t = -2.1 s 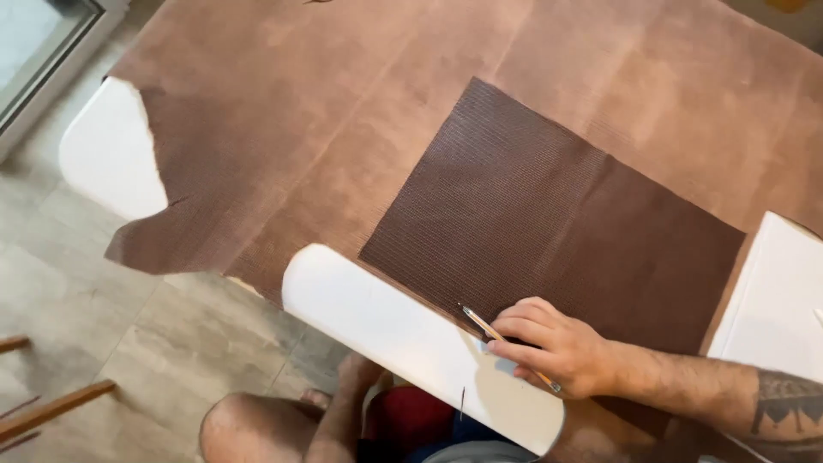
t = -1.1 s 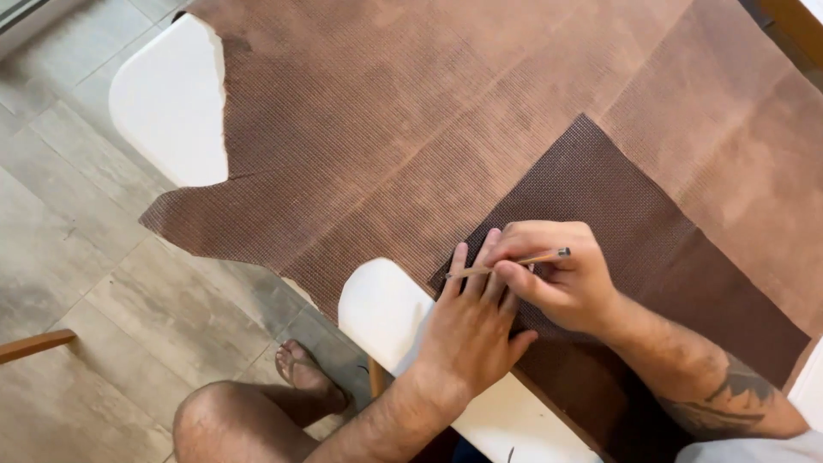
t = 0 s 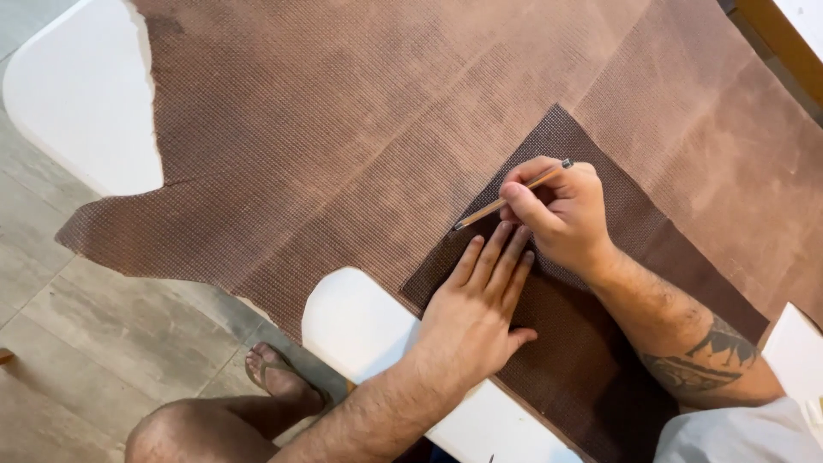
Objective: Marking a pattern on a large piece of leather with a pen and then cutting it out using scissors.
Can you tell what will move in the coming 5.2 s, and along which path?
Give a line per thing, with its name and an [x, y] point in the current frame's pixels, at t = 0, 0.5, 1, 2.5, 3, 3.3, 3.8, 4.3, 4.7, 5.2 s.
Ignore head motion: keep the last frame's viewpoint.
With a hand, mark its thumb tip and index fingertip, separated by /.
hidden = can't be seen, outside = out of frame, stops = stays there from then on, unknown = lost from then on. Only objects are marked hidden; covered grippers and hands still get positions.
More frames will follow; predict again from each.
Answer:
clear and orange ballpoint pen: [512, 197] [510, 192] [480, 221] [489, 215] [467, 239] [467, 240] [461, 250] [533, 184] [569, 147] [554, 146]
left hand: [534, 336]/[528, 247] [534, 337]/[528, 251] [533, 333]/[521, 259] [512, 377]/[459, 288] [507, 375]/[458, 288] [508, 376]/[460, 288] [506, 375]/[459, 285] [520, 386]/[471, 285] [567, 292]/[568, 222] [562, 279]/[550, 204]
right hand: [506, 183]/[507, 197] [503, 179]/[503, 193] [471, 205]/[473, 222] [481, 202]/[481, 221] [457, 226]/[460, 240] [453, 233]/[457, 249] [451, 239]/[451, 252] [538, 164]/[535, 177] [567, 126]/[561, 143] [554, 130]/[547, 141]

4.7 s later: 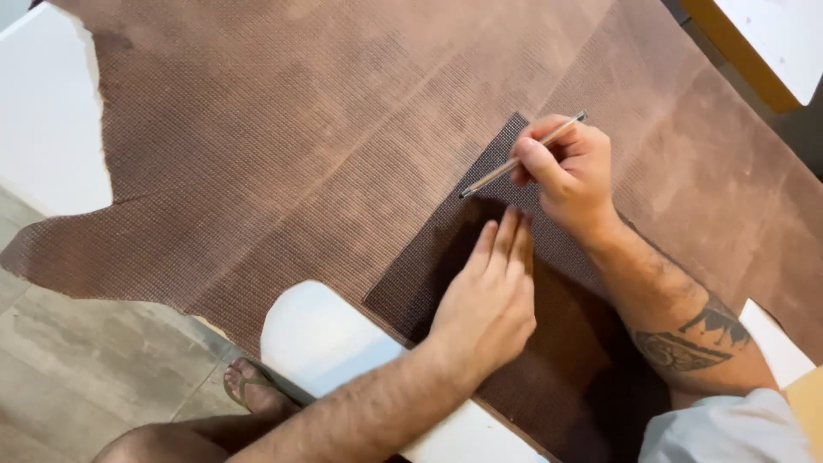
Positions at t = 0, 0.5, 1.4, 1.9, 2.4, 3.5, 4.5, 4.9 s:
clear and orange ballpoint pen: [523, 156] [511, 154] [480, 182] [465, 203] [563, 118] [555, 103] [512, 139] [502, 149]
left hand: [531, 297]/[528, 228] [526, 284]/[512, 211] [525, 285]/[506, 222] [528, 283]/[503, 240] [525, 286]/[511, 213] [550, 244]/[533, 164] [547, 243]/[526, 177] [547, 242]/[524, 182]
right hand: [519, 135]/[516, 151] [510, 139]/[505, 149] [469, 173]/[472, 185] [451, 194]/[454, 206] [563, 100]/[557, 116] [555, 86]/[550, 100] [507, 127]/[507, 136] [498, 132]/[500, 141]

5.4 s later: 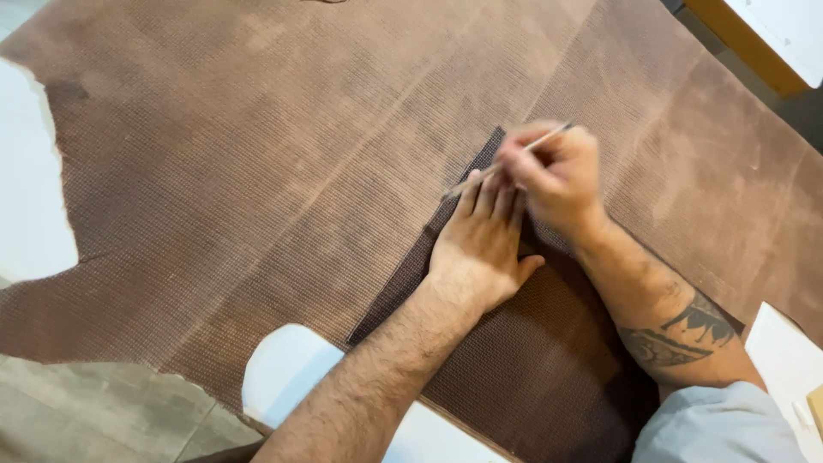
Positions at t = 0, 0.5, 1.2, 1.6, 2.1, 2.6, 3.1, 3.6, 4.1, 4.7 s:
clear and orange ballpoint pen: [508, 161] [530, 142] [501, 162] [528, 134] [531, 126] [549, 108] [537, 112] [540, 110] [552, 97] [558, 97]
left hand: [543, 262]/[517, 198] [541, 261]/[516, 182] [543, 263]/[515, 193] [542, 260]/[519, 179] [544, 261]/[518, 181] [541, 245]/[514, 177] [550, 239]/[520, 167] [549, 238]/[520, 160] stops
right hand: [504, 141]/[502, 155] [521, 130]/[520, 143] [491, 153]/[495, 156] [519, 118]/[521, 131] [525, 108]/[525, 122] [550, 90]/[541, 105] [528, 98]/[527, 111] [535, 89]/[533, 106] [547, 81]/[541, 99] [559, 78]/[550, 98]

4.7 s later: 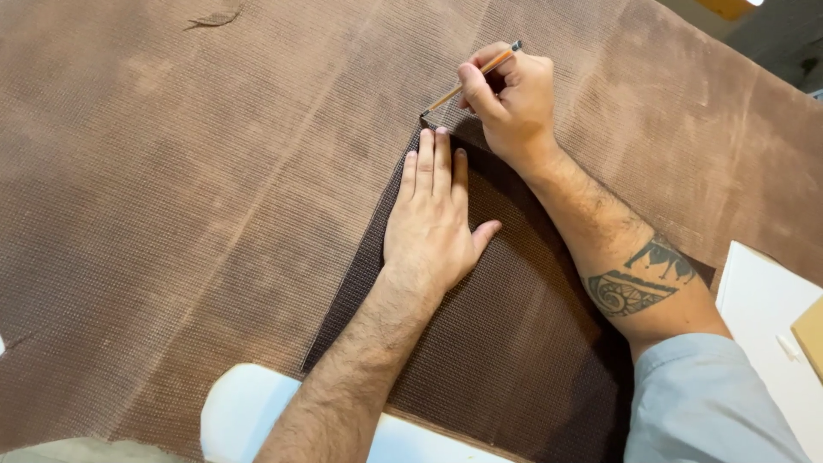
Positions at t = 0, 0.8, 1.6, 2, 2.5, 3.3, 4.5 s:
clear and orange ballpoint pen: [471, 81] outside outside outside outside [773, 294] [770, 291]
left hand: [502, 223]/[459, 148] [475, 235]/[459, 158] [498, 238]/[506, 181] [597, 320]/[596, 302] [659, 359]/[693, 306] [676, 354]/[698, 289] [670, 355]/[696, 291]
right hand: [466, 62]/[464, 83] outside outside outside [818, 312]/[815, 311] [771, 286]/[759, 288] [765, 282]/[755, 284]

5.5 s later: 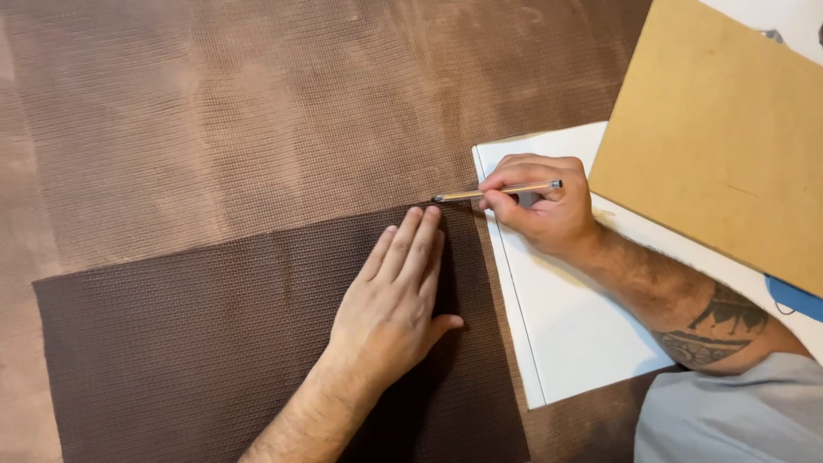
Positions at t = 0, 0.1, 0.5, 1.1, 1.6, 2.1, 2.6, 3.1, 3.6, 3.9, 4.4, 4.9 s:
clear and orange ballpoint pen: [498, 192] [499, 192] [490, 194] [476, 194] [441, 200] [452, 201] [419, 208] [388, 212] [375, 214] [324, 223] [348, 209] [329, 221]
left hand: [463, 323]/[439, 229] [460, 323]/[431, 231] [461, 318]/[430, 232] [461, 318]/[430, 233] [460, 320]/[429, 233] [411, 326]/[377, 249] [409, 323]/[377, 249] [408, 319]/[367, 249] [375, 332]/[309, 250] [372, 330]/[307, 250] [372, 332]/[304, 257] [371, 331]/[304, 257]
right hand: [484, 190]/[481, 193] [486, 188]/[483, 192] [476, 190]/[474, 193] [462, 191]/[460, 194] [426, 200]/[425, 201] [435, 201]/[438, 204] [401, 210]/[407, 212] [369, 214]/[372, 215] [354, 218]/[358, 219] [304, 228]/[309, 228] [329, 209]/[334, 211] [309, 224]/[314, 229]

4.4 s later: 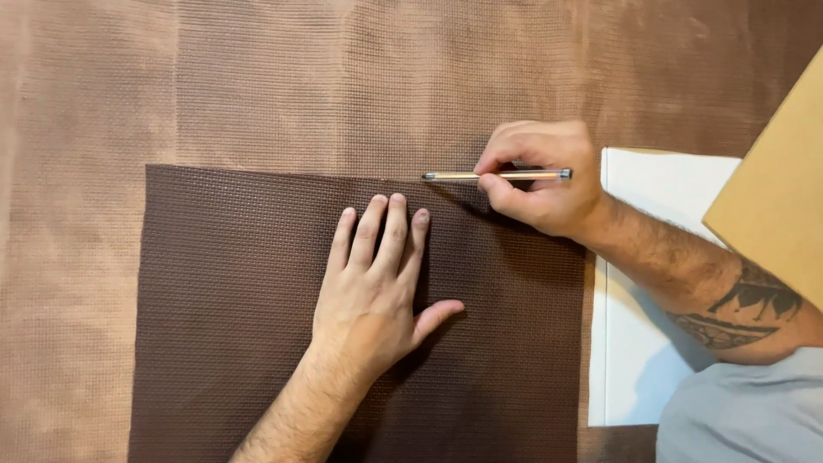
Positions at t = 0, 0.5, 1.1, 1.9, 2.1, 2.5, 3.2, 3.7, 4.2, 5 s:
clear and orange ballpoint pen: [498, 175] [477, 181] [437, 177] [392, 179] [391, 180] [391, 180] [363, 176] [309, 173] [321, 166] [253, 158]
left hand: [465, 306]/[422, 213] [464, 305]/[421, 213] [459, 294]/[389, 204] [401, 258]/[343, 202] [360, 261]/[293, 198] [337, 267]/[290, 195] [333, 268]/[302, 197] [332, 258]/[266, 188] [335, 257]/[262, 182] [333, 256]/[265, 188]
right hand: [478, 170]/[481, 173] [456, 179]/[457, 185] [418, 179]/[419, 182] [368, 181]/[371, 184] [368, 180]/[372, 184] [367, 183]/[370, 186] [337, 175]/[344, 181] [285, 172]/[290, 177] [296, 166]/[306, 169] [236, 164]/[243, 160]

